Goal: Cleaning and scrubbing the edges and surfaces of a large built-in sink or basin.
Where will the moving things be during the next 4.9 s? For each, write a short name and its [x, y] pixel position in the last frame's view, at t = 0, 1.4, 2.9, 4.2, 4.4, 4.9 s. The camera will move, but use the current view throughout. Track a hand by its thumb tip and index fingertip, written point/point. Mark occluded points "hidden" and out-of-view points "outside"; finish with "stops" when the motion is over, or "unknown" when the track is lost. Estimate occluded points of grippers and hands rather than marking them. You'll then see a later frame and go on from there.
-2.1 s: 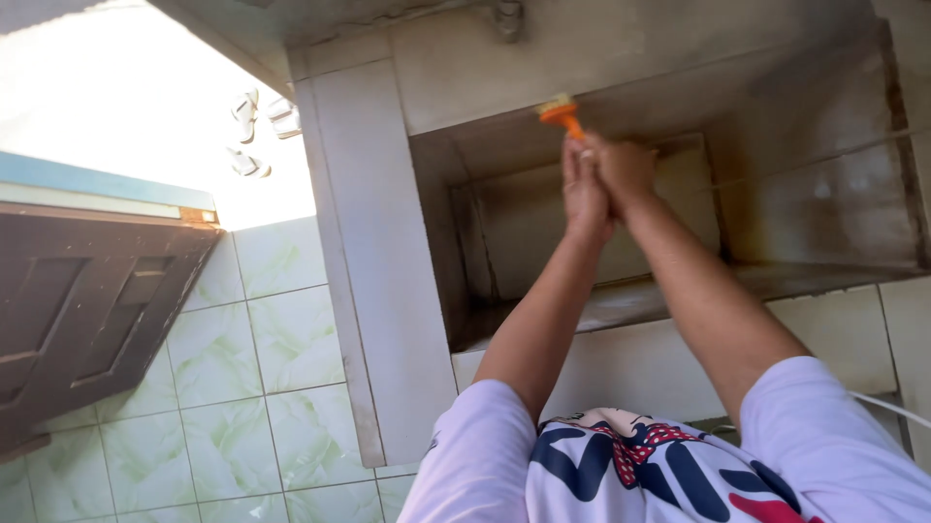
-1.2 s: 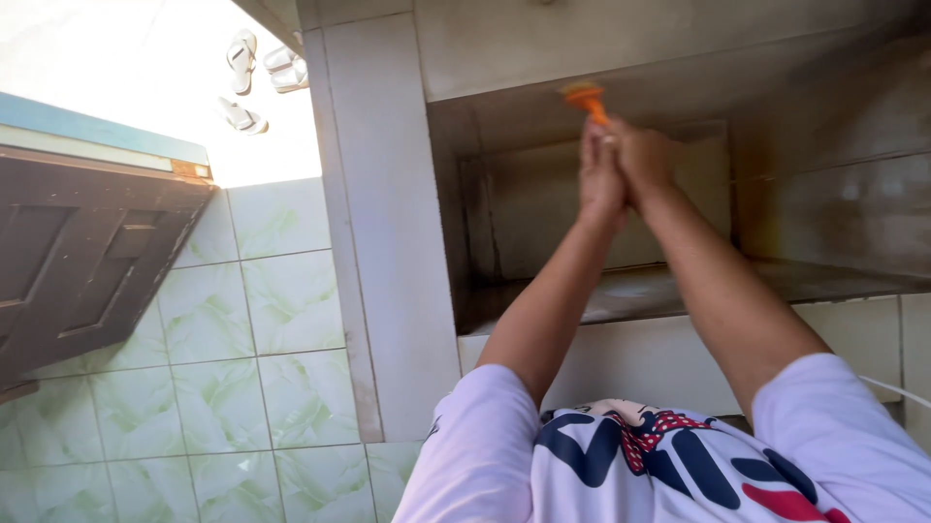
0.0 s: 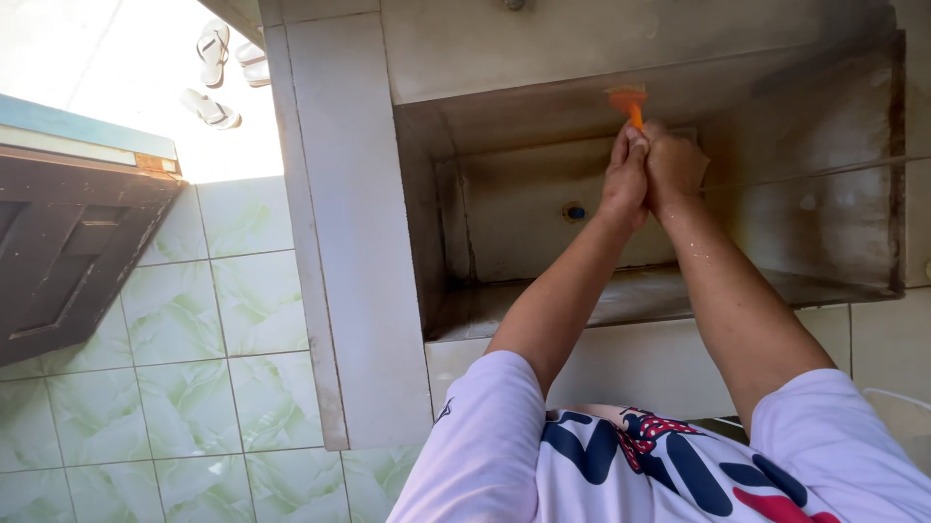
orange scrub brush: [637, 121] [532, 126] [449, 161] [459, 192] [478, 291] [456, 201]
left hand: [636, 138]/[630, 120] [539, 147]/[530, 126] [477, 172]/[461, 168] [514, 199]/[454, 184] [526, 290]/[465, 278] [488, 212]/[452, 191]
right hand: [632, 132]/[645, 143] [535, 140]/[540, 139] [466, 179]/[460, 192] [453, 178]/[456, 213] [468, 282]/[498, 305] [453, 188]/[463, 218]

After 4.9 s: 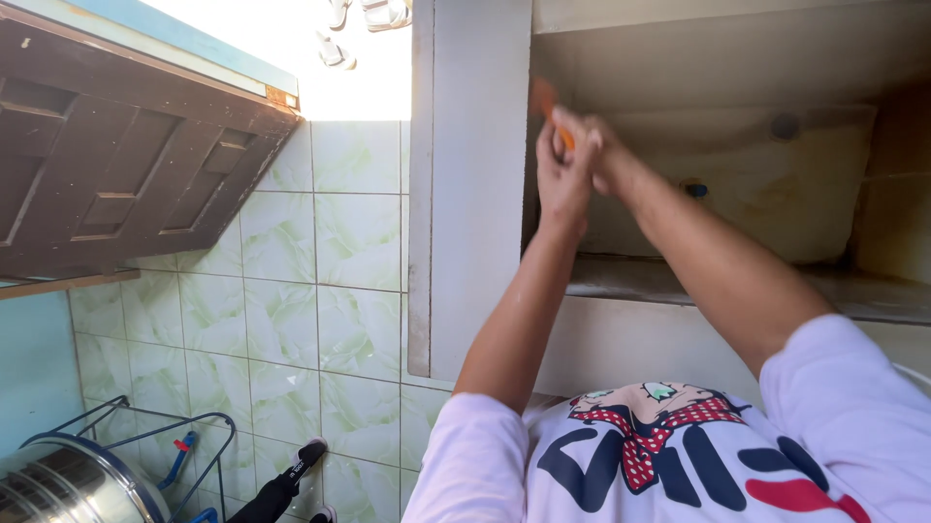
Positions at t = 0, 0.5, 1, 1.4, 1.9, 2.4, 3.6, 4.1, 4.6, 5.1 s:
orange scrub brush: [560, 128] [562, 128] [564, 207] [557, 161] [588, 87] [639, 45] outside [880, 46] [677, 55] [829, 29]
left hand: [595, 138]/[558, 118] [591, 136]/[557, 116] [595, 209]/[570, 198] [584, 178]/[550, 144] [611, 114]/[584, 92] [666, 67]/[635, 45] outside [928, 77]/[884, 39] [703, 74]/[674, 45] [867, 61]/[818, 28]
right hand: [560, 113]/[564, 148] [560, 112]/[562, 143] [560, 198]/[567, 219] [555, 146]/[557, 181] [588, 99]/[584, 138] [686, 63]/[667, 84] outside [864, 69]/[821, 99] [680, 66]/[657, 101] [828, 44]/[803, 79]

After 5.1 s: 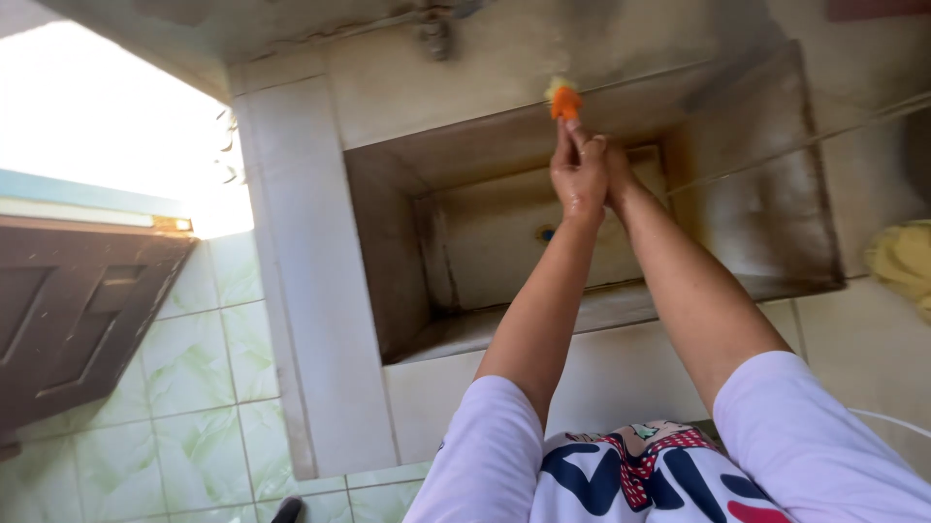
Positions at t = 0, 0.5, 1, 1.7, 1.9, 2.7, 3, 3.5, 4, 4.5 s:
orange scrub brush: [569, 118] [630, 112] [735, 105] [550, 151] [662, 128] [520, 168] [609, 132] [413, 193] [621, 154] [441, 194]
left hand: [595, 136]/[565, 117] [648, 128]/[632, 112] [750, 113]/[746, 112] [564, 156]/[548, 145] [665, 136]/[659, 127] [531, 179]/[519, 166] [618, 146]/[611, 133] [420, 201]/[406, 186] [632, 164]/[621, 155] [451, 201]/[435, 187]
right hand: [573, 127]/[569, 151] [625, 136]/[623, 146] [738, 112]/[727, 133] [569, 166]/[578, 171] [658, 143]/[671, 153] [537, 183]/[549, 188] [581, 177]/[592, 181] [411, 204]/[435, 206] [616, 165]/[629, 178] [438, 206]/[463, 210]

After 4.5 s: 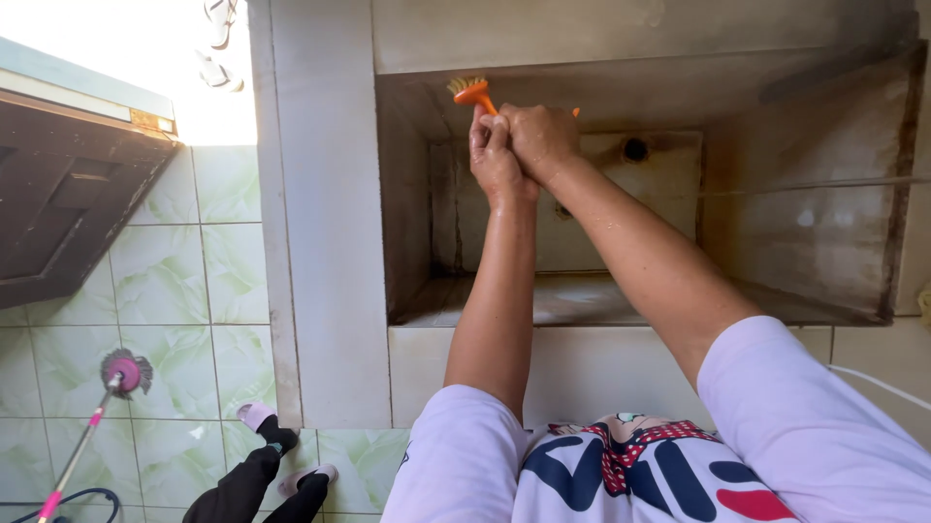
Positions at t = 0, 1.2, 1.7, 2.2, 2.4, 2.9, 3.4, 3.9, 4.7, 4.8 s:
orange scrub brush: [490, 109] [781, 231] [916, 181] [887, 281] [886, 231] [861, 122] [876, 193] [882, 259] [879, 298] [883, 275]
left hand: [500, 118]/[483, 100] [780, 243]/[764, 231] outside/[921, 174] [912, 304]/[893, 285] [898, 238]/[891, 231] [854, 142]/[855, 144] [880, 215]/[862, 221] [886, 280]/[878, 287] [894, 316]/[883, 311] [898, 296]/[890, 296]
right hand: [486, 119]/[509, 132] [784, 251]/[792, 245] [909, 230]/[903, 237] [870, 332]/[870, 333] [869, 272]/[865, 276] [831, 174]/[825, 184] [848, 235]/[846, 242] [850, 298]/[847, 300] [850, 335]/[856, 337] [848, 316]/[854, 320]

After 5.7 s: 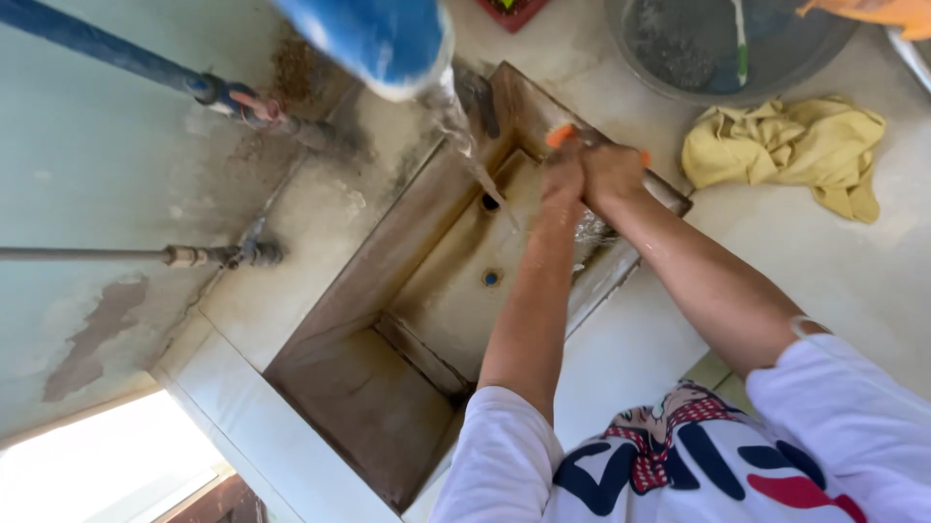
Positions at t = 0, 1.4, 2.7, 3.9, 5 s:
orange scrub brush: [573, 139] [602, 157] [651, 204] [630, 227] [727, 194]
left hand: [572, 137]/[584, 146] [617, 167]/[624, 161] [665, 211]/[659, 188] [640, 221]/[638, 212] [701, 189]/[710, 171]
right hand: [589, 176]/[591, 172] [626, 199]/[633, 197] [662, 197]/[660, 193] [642, 224]/[646, 229] [717, 195]/[719, 189]

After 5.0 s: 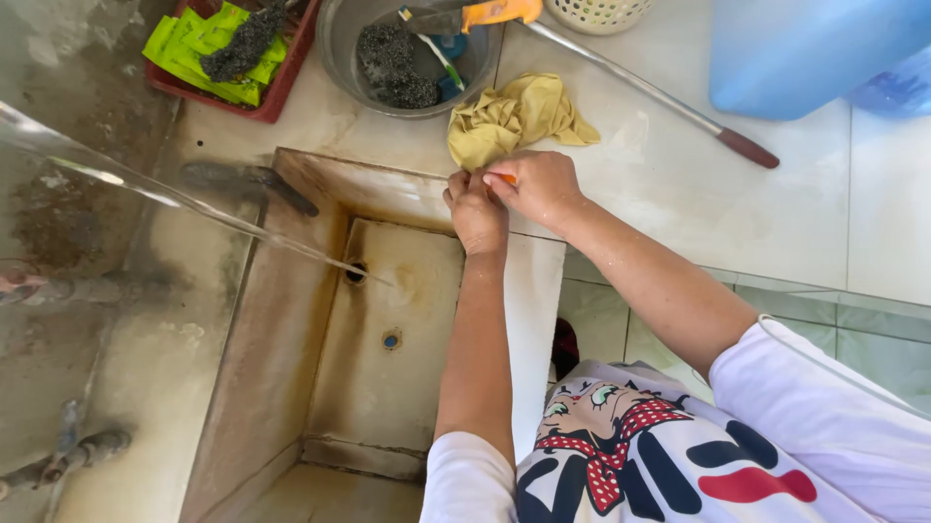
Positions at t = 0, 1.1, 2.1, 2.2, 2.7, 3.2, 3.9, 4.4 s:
orange scrub brush: [502, 180] [575, 237] [515, 346] [515, 318] [484, 343] [446, 520] [479, 407] [475, 380]
left hand: [488, 186]/[485, 170] [538, 234]/[539, 221] [488, 324]/[493, 313] [489, 301]/[497, 292] [462, 328]/[470, 313] [420, 498]/[426, 479] [463, 375]/[468, 360] [463, 357]/[471, 338]
right hand: [489, 183]/[490, 179] [561, 250]/[563, 243] [495, 357]/[500, 347] [497, 332]/[503, 321] [467, 364]/[472, 353] outside [463, 426]/[471, 416] [461, 400]/[468, 392]

